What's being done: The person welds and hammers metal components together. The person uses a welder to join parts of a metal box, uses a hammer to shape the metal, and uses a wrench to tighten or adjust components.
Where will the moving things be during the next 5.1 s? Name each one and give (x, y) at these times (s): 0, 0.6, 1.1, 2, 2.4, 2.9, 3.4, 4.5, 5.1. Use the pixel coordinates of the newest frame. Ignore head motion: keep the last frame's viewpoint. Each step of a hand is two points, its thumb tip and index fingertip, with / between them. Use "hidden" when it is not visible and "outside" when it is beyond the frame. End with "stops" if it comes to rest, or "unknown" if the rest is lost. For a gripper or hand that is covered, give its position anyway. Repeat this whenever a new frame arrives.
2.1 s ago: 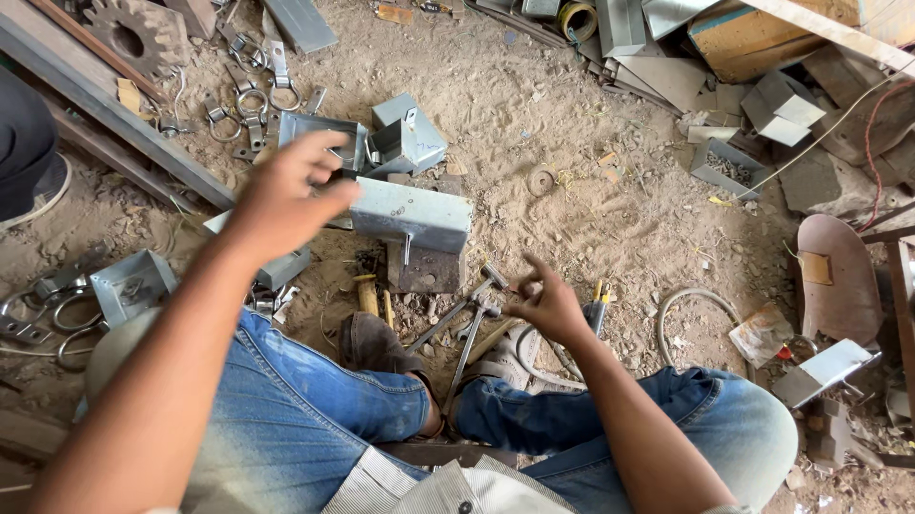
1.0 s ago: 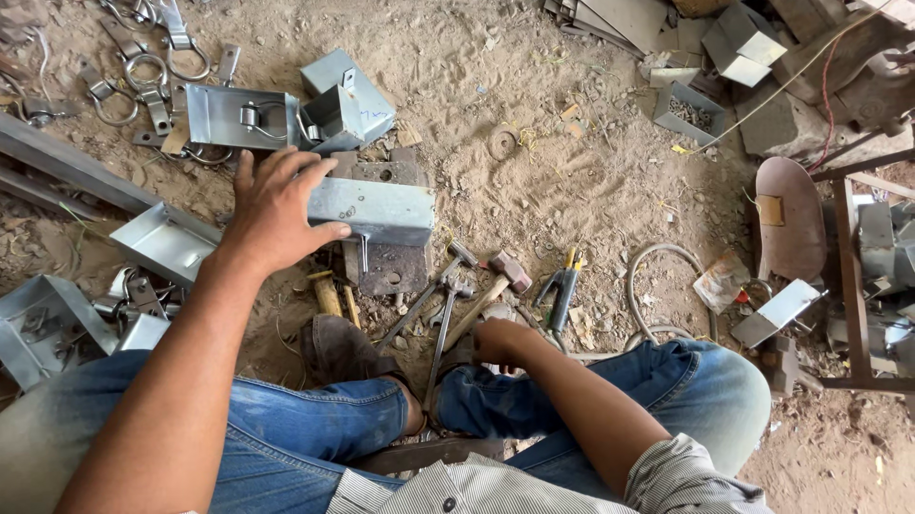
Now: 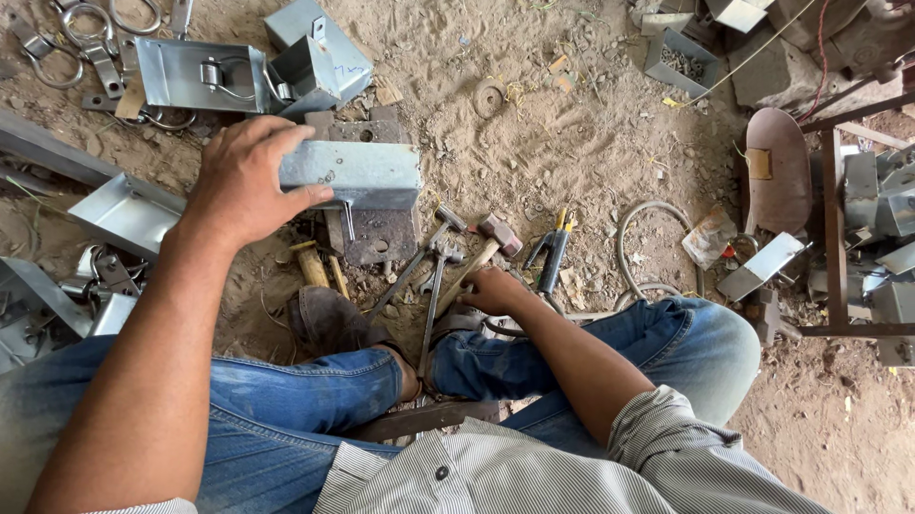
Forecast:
yellow and black welding electrode holder: (555, 253) (555, 253) (555, 253) (555, 253) (555, 253) (555, 253) (555, 253) (566, 256) (548, 190)
left hand: (327, 205)/(305, 133) (321, 191)/(301, 136) (330, 209)/(312, 141) (308, 204)/(298, 174) (313, 206)/(303, 175) (308, 216)/(297, 152) (322, 224)/(302, 173) (317, 248)/(295, 149) (317, 240)/(278, 143)
right hand: (460, 299)/(465, 285) (456, 306)/(459, 291) (455, 309)/(454, 292) (454, 307)/(453, 292) (455, 311)/(455, 293) (458, 309)/(457, 290) (480, 256)/(485, 248) (547, 245)/(573, 250) (542, 213)/(534, 175)

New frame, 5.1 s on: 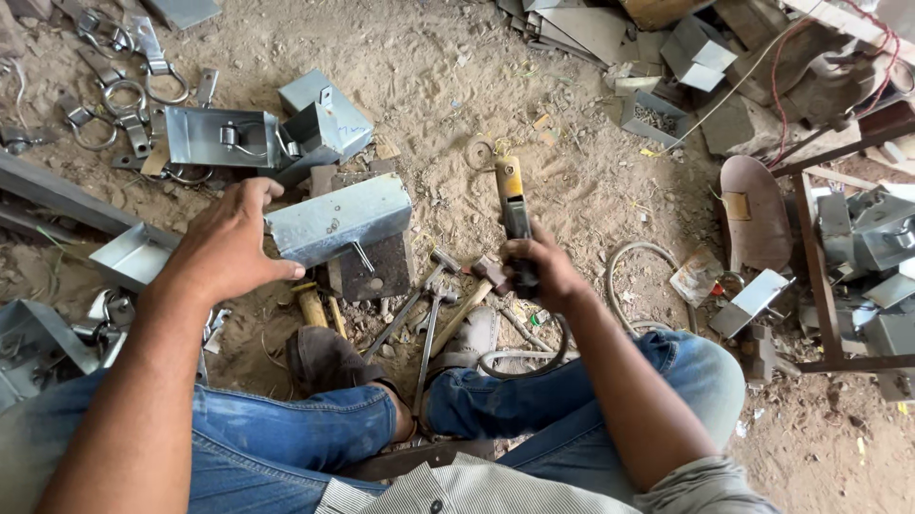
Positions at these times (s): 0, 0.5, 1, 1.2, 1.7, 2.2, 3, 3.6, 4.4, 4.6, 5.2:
yellow and black welding electrode holder: (516, 224) (454, 237) (423, 259) (448, 239) (438, 239) (438, 236) (429, 234) (435, 236) stops
left hand: (302, 273)/(269, 187) (322, 250)/(307, 196) (370, 232)/(354, 216) (308, 224)/(291, 193) (290, 265)/(256, 215) (288, 266)/(260, 217) (285, 270)/(260, 223) stops
right hand: (512, 245)/(506, 212) (461, 252)/(448, 237) (437, 296)/(423, 261) (441, 269)/(446, 247) (434, 265)/(455, 234) (432, 264)/(462, 227) (425, 277)/(458, 227) (429, 270)/(463, 222) (430, 270)/(452, 232) (423, 284)/(457, 231) (431, 276)/(456, 227)

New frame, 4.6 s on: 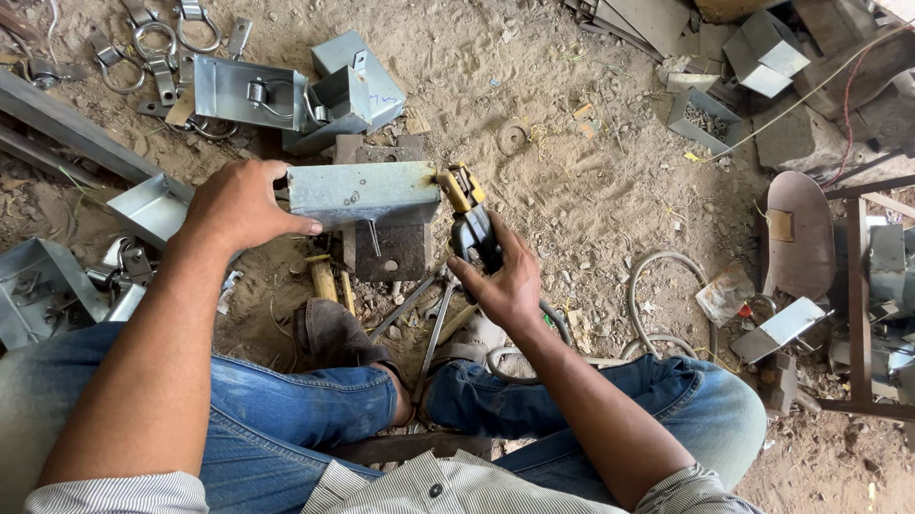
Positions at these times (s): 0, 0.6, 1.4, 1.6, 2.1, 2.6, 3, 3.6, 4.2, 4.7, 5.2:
yellow and black welding electrode holder: (472, 220) (478, 223) (481, 216) (476, 220) (474, 218) (481, 222) (478, 221) (476, 220) (478, 217) (476, 216) (508, 218)
right hand: (454, 263)/(495, 213) (464, 257)/(494, 209) (460, 256)/(496, 209) (459, 261)/(497, 207) (463, 266)/(499, 212) (465, 259)/(502, 207) (462, 261)/(499, 209) (459, 264)/(501, 208) (459, 260)/(501, 206) (463, 260)/(497, 206) (493, 246)/(512, 211)

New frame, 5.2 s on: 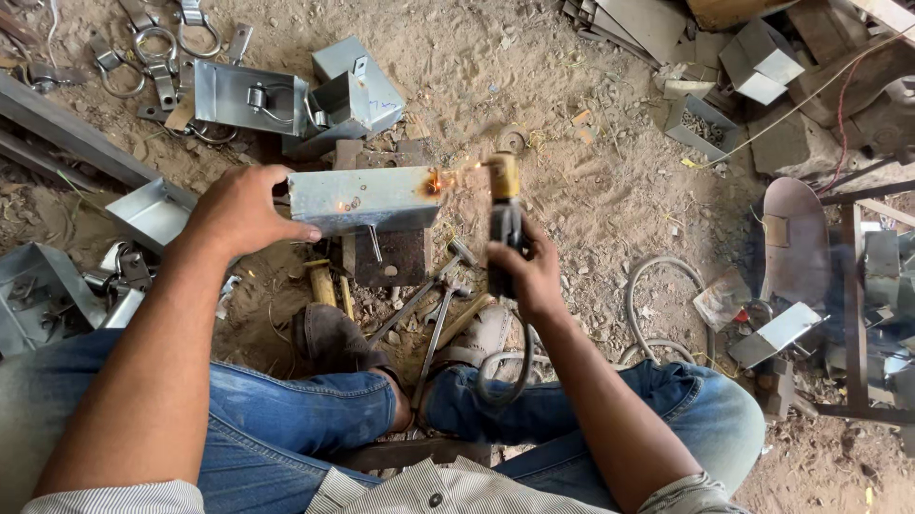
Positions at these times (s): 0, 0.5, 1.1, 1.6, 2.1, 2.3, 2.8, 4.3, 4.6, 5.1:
galvanized metal box with shackle and tab: (363, 200) (360, 196) (358, 193) (359, 201) (352, 195) (354, 191) (366, 183) (361, 167) stops
yellow and black welding electrode holder: (503, 224) (521, 220) (518, 213) (520, 214) (526, 213) (526, 216) (536, 215) (519, 220) stops
left hand: (313, 243)/(293, 188) (322, 239)/(299, 199) (323, 235)/(292, 191) (323, 242)/(294, 192) (320, 242)/(283, 194) (333, 234)/(300, 184) (359, 227)/(329, 204) (338, 139)/(347, 149) stops
right hand: (489, 251)/(507, 217) (546, 221)/(499, 209) (540, 220)/(497, 205) (540, 222)/(503, 204) (544, 220)/(508, 203) (543, 220)/(509, 200) (549, 220)/(517, 200) (534, 225)/(501, 233) stops

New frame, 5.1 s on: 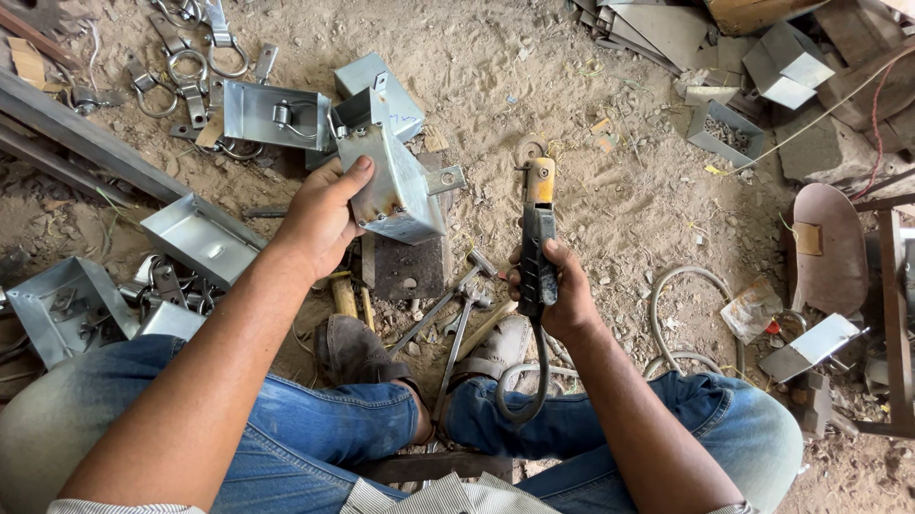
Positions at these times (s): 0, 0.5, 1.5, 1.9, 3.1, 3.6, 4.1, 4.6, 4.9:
galvanized metal box with shackle and tab: (390, 183) (381, 188) (387, 185) (379, 182) (419, 199) (369, 180) (377, 183) (386, 195) (384, 197)
yellow and black welding electrode holder: (538, 238) (522, 244) (549, 254) (567, 281) (580, 293) stops
long steel socket wrench: (456, 343) (456, 343) (456, 343) (456, 343) (456, 343) (456, 343) (456, 343) (479, 331) (523, 284)
left hand: (364, 159)/(380, 167) (349, 166)/(375, 163) (353, 171)/(388, 156) (341, 171)/(375, 159) (409, 231)/(379, 192) (362, 215)/(346, 188) (369, 216)/(359, 187) (375, 234)/(357, 196) (383, 233)/(372, 212)
right hand: (551, 243)/(519, 253) (524, 266)/(511, 240) (534, 286)/(566, 256) (546, 293)/(578, 271) (451, 247)/(438, 231) (477, 306)/(489, 309) (473, 314)/(475, 301) (476, 319)/(482, 300) (507, 271)/(506, 264)

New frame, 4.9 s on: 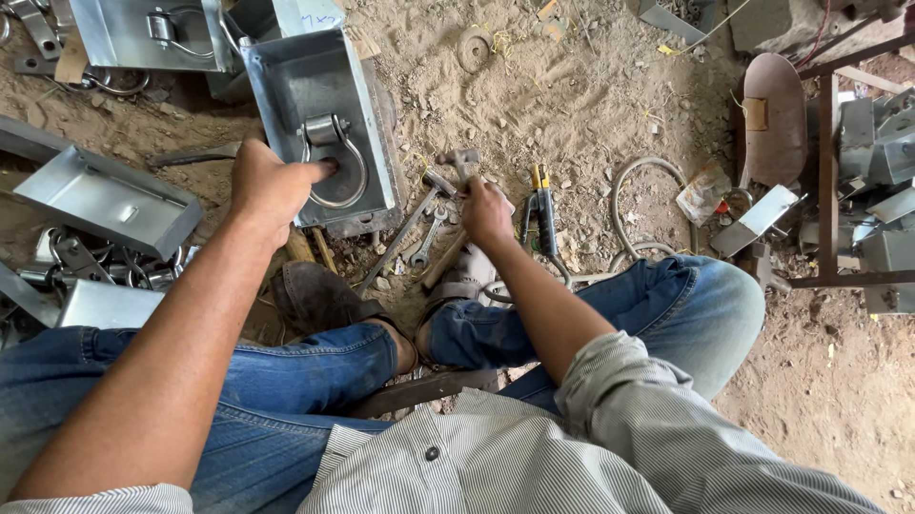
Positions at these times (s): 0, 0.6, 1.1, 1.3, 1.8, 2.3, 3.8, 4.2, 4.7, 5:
galvanized metal box with shackle and tab: (320, 128) (342, 159) (349, 157) (353, 164) (355, 155) stops
small combination spanner: (427, 238) (439, 226) (443, 222) (444, 226) (473, 160) (388, 203) (350, 135) (356, 133) (329, 137) (327, 145)
left hand: (326, 172)/(310, 148) (334, 189)/(279, 134) (350, 192)/(299, 178) (353, 195)/(304, 186) (341, 188)/(307, 199) (343, 184)/(314, 177) (341, 184)/(312, 185) (341, 184)/(313, 182) (331, 181)/(311, 174) (329, 179)/(310, 169)
right hand: (469, 200)/(467, 193) (427, 238)/(451, 232) (434, 238)/(450, 239) (430, 243)/(452, 243) (460, 181)/(458, 179) (440, 198)/(429, 161) (399, 92)/(396, 88) (406, 106)/(405, 115) (374, 114)/(385, 131) (373, 116)/(384, 134)

